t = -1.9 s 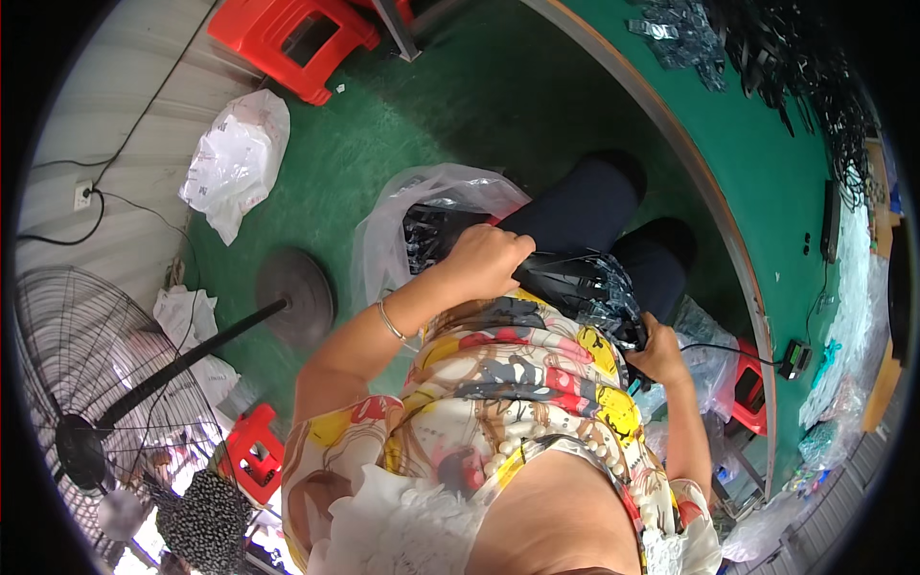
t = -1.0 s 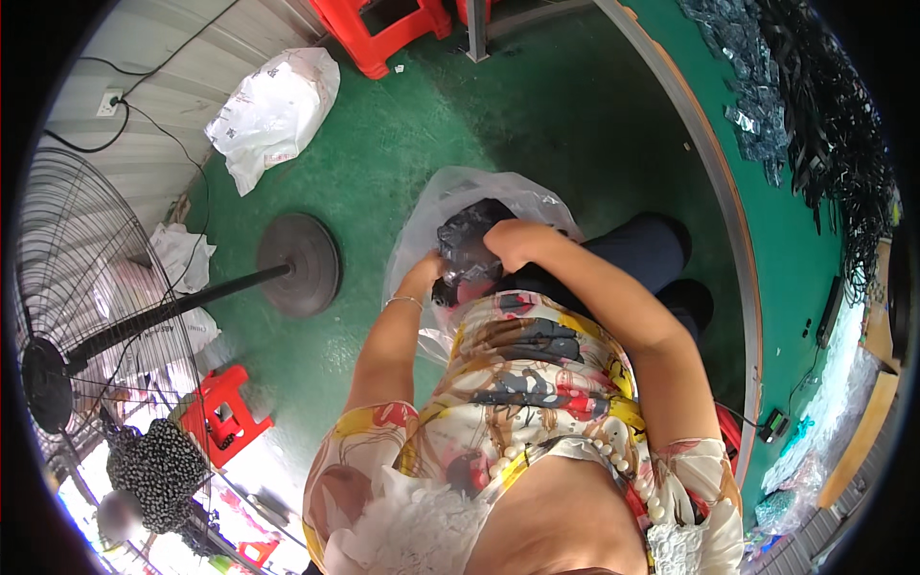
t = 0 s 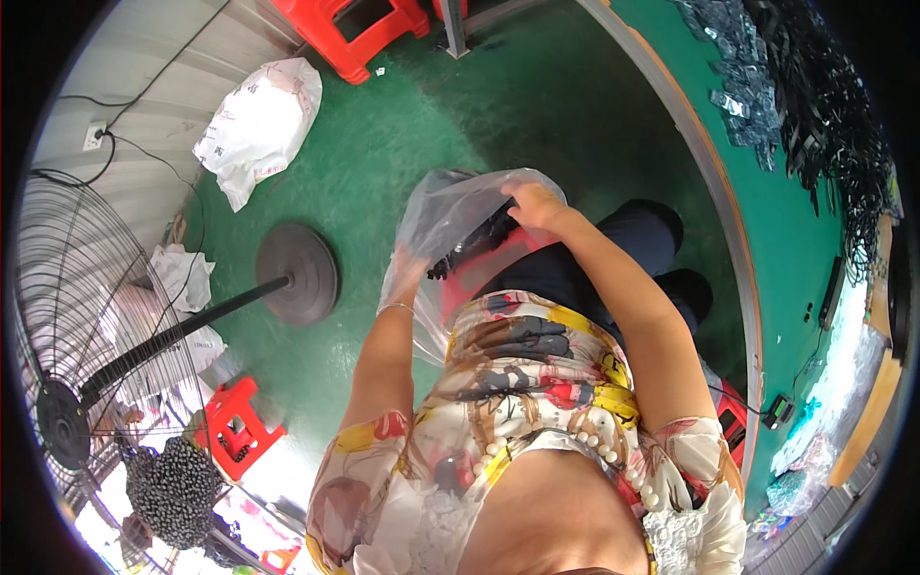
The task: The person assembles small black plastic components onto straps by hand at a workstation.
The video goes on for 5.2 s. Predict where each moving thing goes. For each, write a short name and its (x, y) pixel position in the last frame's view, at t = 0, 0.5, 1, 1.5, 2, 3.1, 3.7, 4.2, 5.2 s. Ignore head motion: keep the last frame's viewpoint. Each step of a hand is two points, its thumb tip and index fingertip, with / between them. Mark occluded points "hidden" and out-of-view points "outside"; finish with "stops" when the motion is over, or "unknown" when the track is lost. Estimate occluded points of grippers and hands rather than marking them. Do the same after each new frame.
translucent plastic bag: (463, 237) (632, 270) stops
black strap: hidden hidden hidden hidden (791, 149) (774, 250) (760, 288) (745, 327) (737, 341)
small smoky plastic buckle: hidden hidden hidden hidden hidden (756, 275) (700, 312) (723, 318) (723, 322)
left hand: (426, 257)/(401, 238) (555, 224)/(560, 214) (733, 134)/(745, 117) (737, 133)/(744, 120) (738, 130)/(745, 122) (757, 263)/(765, 271) (697, 302)/(698, 306) (725, 305)/(726, 307) (725, 300)/(728, 315)
right hand: (513, 211)/(505, 191) (664, 254)/(664, 236) (777, 200)/(780, 193) (779, 126)/(776, 128) (785, 149)/(792, 152) (746, 295)/(737, 286) (757, 296)/(750, 279) (741, 336)/(732, 319) (721, 343)/(724, 331)

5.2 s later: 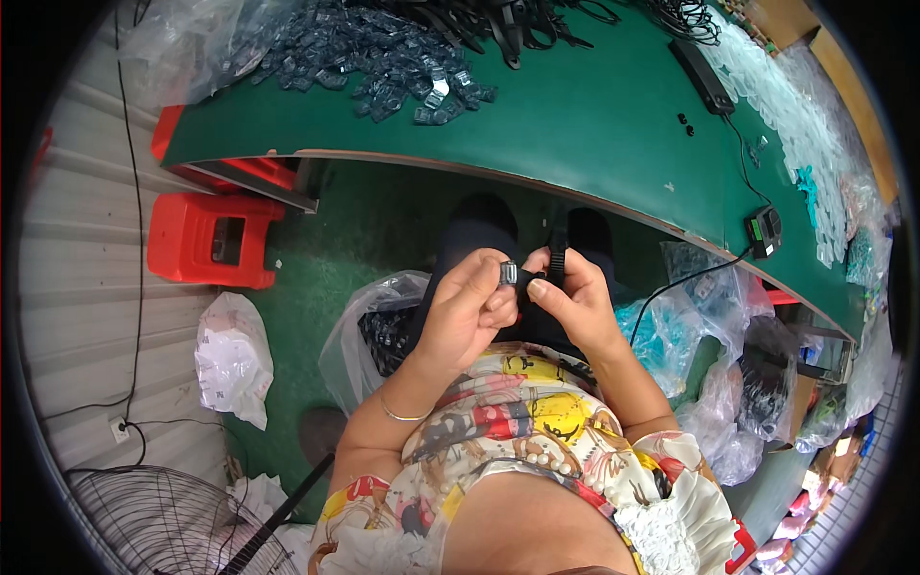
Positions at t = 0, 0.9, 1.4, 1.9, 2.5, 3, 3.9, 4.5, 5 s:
black strap: (551, 267) (547, 262) (539, 282) (549, 277) (545, 282) (537, 290) (542, 283) (540, 282) (532, 283)
small smoky plastic buckle: (507, 273) (516, 281) (518, 282) (509, 294) (501, 301) (503, 302) (504, 303) (508, 294) hidden
left hand: (486, 258)/(508, 262) (494, 267)/(513, 274) (502, 280)/(502, 272) (497, 280)/(503, 285) (491, 291)/(491, 296) (494, 298)/(493, 291) (489, 305)/(486, 304) (494, 294)/(485, 285) (506, 306)/(500, 296)
right hand: (533, 286)/(529, 274) (528, 288)/(526, 274) (558, 286)/(546, 289) (517, 306)/(519, 283) (508, 316)/(510, 284) (509, 320)/(512, 286) (511, 319)/(505, 290) (509, 305)/(504, 282) (511, 296)/(514, 304)

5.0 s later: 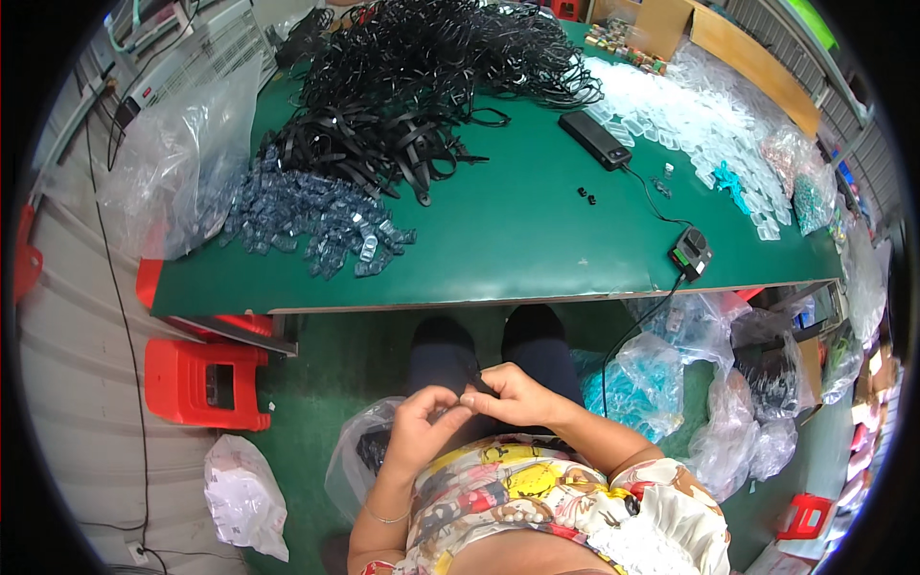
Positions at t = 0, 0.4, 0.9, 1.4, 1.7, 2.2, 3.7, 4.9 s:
black strap: (482, 387) (484, 401) (486, 395) (491, 388) (484, 390) (478, 369) (471, 391) (464, 391)
small smoky plastic buckle: hidden hidden hidden (468, 406) (448, 400) hidden hidden hidden
small smoky plastic buckle: hidden hidden hidden hidden hidden (435, 368) (459, 396) (458, 394)
left hand: (465, 410)/(458, 404) (458, 433)/(468, 435) (465, 411)/(470, 417) (456, 406)/(467, 411) (429, 398)/(442, 397) (433, 376)/(454, 382) (448, 394)/(454, 383) (453, 398)/(448, 385)
right hand: (465, 402)/(472, 407) (477, 423)/(488, 435) (473, 424)/(465, 403) (476, 410)/(471, 397) (470, 402)/(469, 389) (480, 371)/(462, 360) (474, 397)/(468, 384) (461, 395)/(461, 379)

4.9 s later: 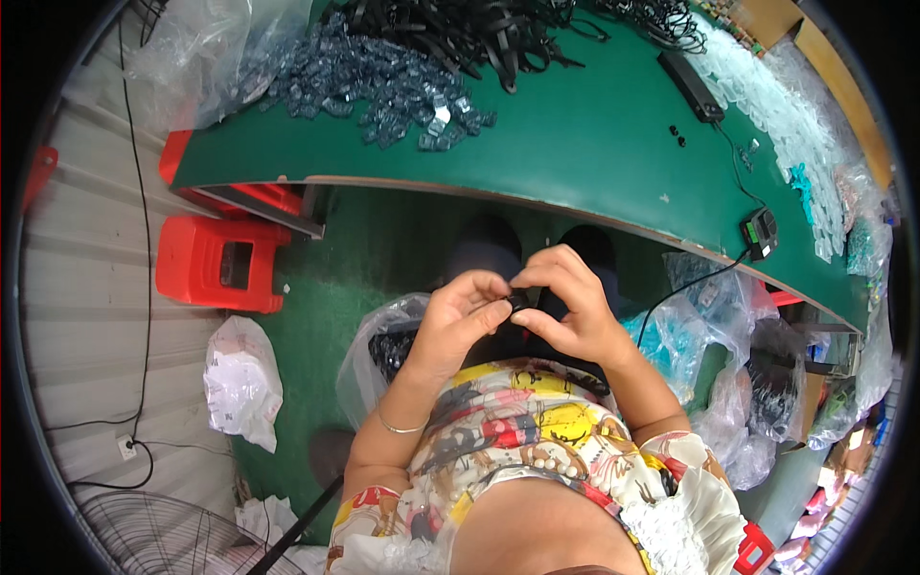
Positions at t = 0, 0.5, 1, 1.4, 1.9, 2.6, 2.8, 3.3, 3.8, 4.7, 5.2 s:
black strap: (522, 300) (523, 312) (523, 324) (529, 318) (540, 318) (521, 331) stops
black strap: hidden hidden hidden hidden hidden hidden hidden hidden hidden (450, 43) outside
black strap: hidden hidden hidden hidden hidden hidden hidden (511, 64) (479, 50) (527, 69) (516, 62)
small smoky plastic buckle: (515, 302) (517, 312) (520, 321) (522, 329) (534, 328) hidden hidden hidden hidden hidden hidden
left hand: (507, 306)/(503, 290) (517, 342)/(514, 344) (510, 336)/(511, 344) (513, 322)/(520, 336) (519, 328)/(526, 339) (436, 341)/(433, 319) (452, 321)/(449, 297) (466, 291)/(465, 276) (494, 243)/(494, 230) (435, 59)/(449, 52) outside
right hand: (519, 304)/(523, 285) (521, 328)/(527, 349) (525, 339)/(532, 332) (525, 344)/(525, 318) (544, 342)/(542, 318) (566, 320)/(563, 301) (537, 145)/(546, 137) (521, 87)/(521, 79) (472, 51)/(474, 66) (551, 83)/(555, 78) (547, 91)/(553, 82)

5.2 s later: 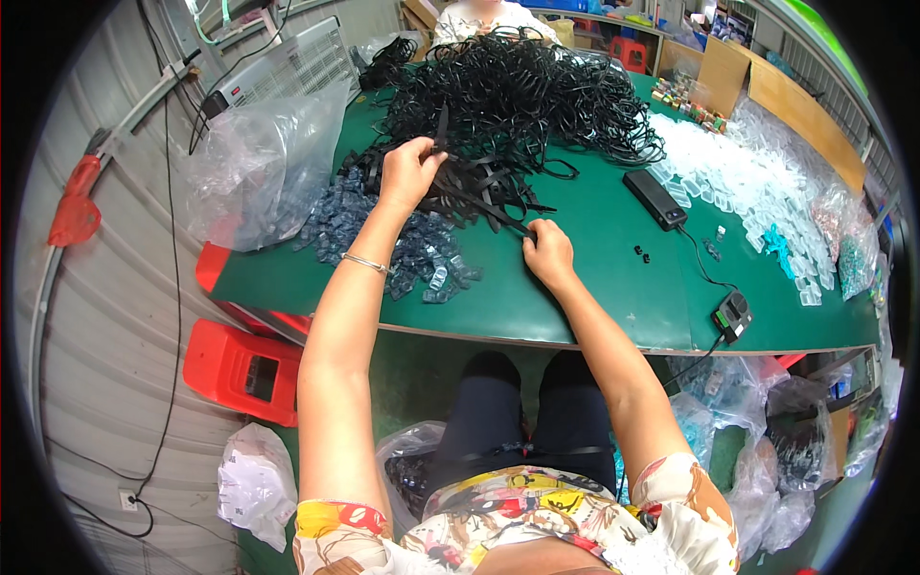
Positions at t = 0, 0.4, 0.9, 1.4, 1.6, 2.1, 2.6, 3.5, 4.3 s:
black strap: (440, 144) (519, 208) (572, 300) (601, 336) (563, 343) (576, 354) (594, 373) (559, 403) (550, 410)
black strap: (500, 216) (521, 237) stops
small smoky plastic buckle: hidden hidden hidden hidden hidden hidden (554, 373) (522, 400) (511, 407)
left hand: (443, 155)/(436, 149) (529, 212)/(529, 210) (533, 287)/(532, 274) (482, 279)/(480, 266) (474, 274)/(468, 257) (476, 263)/(469, 253) (552, 378)/(550, 360) (502, 389)/(522, 396) (497, 394)/(513, 407)
right hand: (528, 238)/(532, 229) (555, 224)/(543, 210) (597, 273)/(584, 264) (583, 356)/(582, 344) (548, 368)/(542, 355) (561, 374)/(553, 375) (579, 383)/(573, 366) (535, 417)/(536, 398) (530, 421)/(534, 403)

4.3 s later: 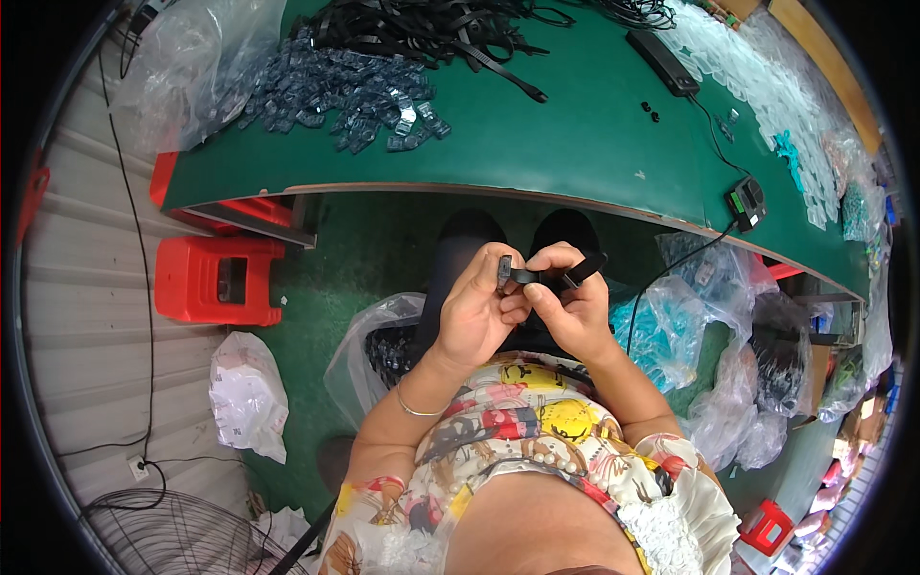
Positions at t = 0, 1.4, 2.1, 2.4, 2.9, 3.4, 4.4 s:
black strap: (553, 275) (521, 283) (535, 288) (523, 295) (532, 293) (529, 312) (521, 278)
small smoky plastic buckle: (505, 270) (501, 289) (503, 290) (503, 290) (498, 308) (493, 325) (491, 280)
left hand: (486, 253)/(506, 270) (492, 278)/(499, 273) (489, 286)/(485, 289) (490, 286)/(485, 277) (506, 306)/(501, 301) (476, 316)/(486, 331) (471, 283)/(481, 291)
right hand: (528, 289)/(533, 266) (516, 286)/(513, 277) (505, 303)/(507, 279) (498, 299)/(500, 276) (509, 299)/(513, 306) (513, 313)/(522, 334) (508, 294)/(508, 274)

